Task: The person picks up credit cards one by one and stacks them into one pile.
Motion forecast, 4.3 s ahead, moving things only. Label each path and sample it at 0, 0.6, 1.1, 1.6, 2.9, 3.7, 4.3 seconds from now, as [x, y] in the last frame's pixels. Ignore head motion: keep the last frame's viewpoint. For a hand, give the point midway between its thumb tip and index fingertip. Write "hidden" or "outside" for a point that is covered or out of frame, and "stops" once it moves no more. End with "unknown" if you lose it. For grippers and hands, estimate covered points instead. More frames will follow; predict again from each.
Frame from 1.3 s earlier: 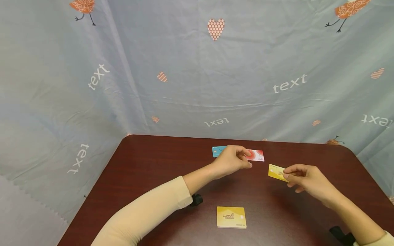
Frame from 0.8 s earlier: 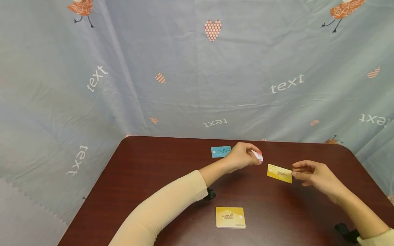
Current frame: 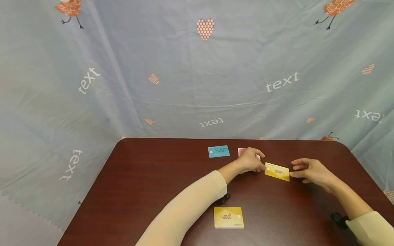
yellow credit card: [277, 172] [277, 171] [277, 171] [277, 172] [277, 172] [270, 174] [261, 177]
left hand: [256, 163] [259, 166] [258, 167] [258, 169] [258, 168] [251, 170] [242, 174]
right hand: [281, 167] [278, 171] [277, 173] [278, 174] [277, 170] [270, 170] [262, 173]

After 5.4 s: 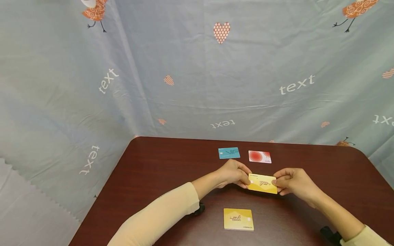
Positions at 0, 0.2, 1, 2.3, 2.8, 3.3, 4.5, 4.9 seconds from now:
yellow credit card: [263, 184] [261, 185] [252, 192] [239, 215] [239, 218] stops
left hand: [243, 179] [241, 180] [233, 186] [219, 207] [220, 213] stops
right hand: [263, 179] [261, 180] [252, 186] [239, 209] [238, 212] stops

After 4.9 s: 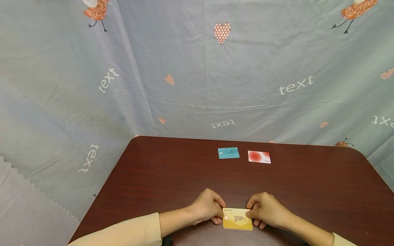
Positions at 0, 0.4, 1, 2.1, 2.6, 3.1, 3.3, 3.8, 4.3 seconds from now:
left hand: [218, 212] [217, 204] [209, 176] [207, 154] [209, 146] [210, 147] [212, 147] [212, 150] [212, 152]
right hand: [237, 212] [239, 203] [241, 183] [234, 154] [232, 147] [228, 146] [227, 148] [227, 149] [226, 151]

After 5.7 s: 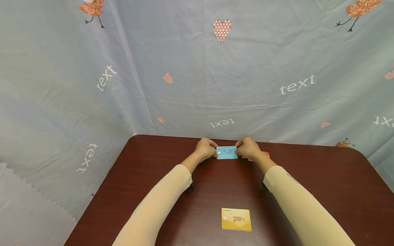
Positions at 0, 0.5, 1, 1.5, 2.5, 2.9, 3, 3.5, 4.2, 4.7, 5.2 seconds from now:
blue VIP credit card: [227, 152] [227, 154] [227, 154] [228, 159] [231, 172] [233, 177] [233, 178] [233, 181] [234, 190] [235, 200] [237, 209]
left hand: [210, 151] [209, 150] [209, 151] [210, 155] [211, 168] [213, 172] [213, 172] [213, 175] [213, 184] [215, 193] [218, 202]
right hand: [226, 149] [226, 149] [227, 150] [229, 156] [231, 168] [232, 172] [233, 173] [234, 177] [234, 185] [235, 194] [236, 202]

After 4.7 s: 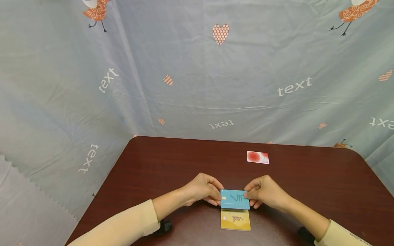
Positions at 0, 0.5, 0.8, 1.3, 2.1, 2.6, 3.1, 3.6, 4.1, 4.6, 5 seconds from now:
blue VIP credit card: [235, 200] [236, 208] [236, 212] [235, 217] stops
left hand: [214, 193] [217, 201] [217, 206] [216, 210] [215, 213] [215, 212] [215, 211] [216, 208] [221, 191] [229, 171] [235, 153]
right hand: [234, 194] [235, 202] [235, 206] [235, 211] [235, 212] [235, 211] [236, 212] [237, 208] [248, 192] [254, 177] [260, 163]

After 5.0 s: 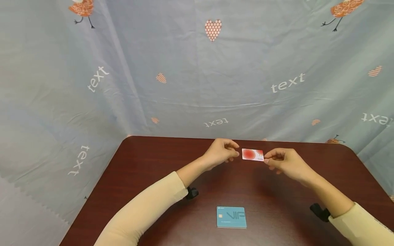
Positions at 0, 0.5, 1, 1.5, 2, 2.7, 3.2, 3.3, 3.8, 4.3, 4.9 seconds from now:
red and white credit card: [253, 155] [253, 155] [253, 155] [253, 155] [253, 154] [253, 154] [253, 154] [252, 154] [251, 154] [249, 157] [245, 159]
left hand: [230, 151] [233, 139] [233, 140] [235, 146] [237, 152] [237, 153] [236, 153] [235, 152] [233, 151] [231, 153] [227, 156]
right hand: [255, 160] [256, 147] [254, 143] [253, 150] [252, 153] [252, 156] [252, 153] [252, 152] [250, 151] [248, 154] [245, 156]

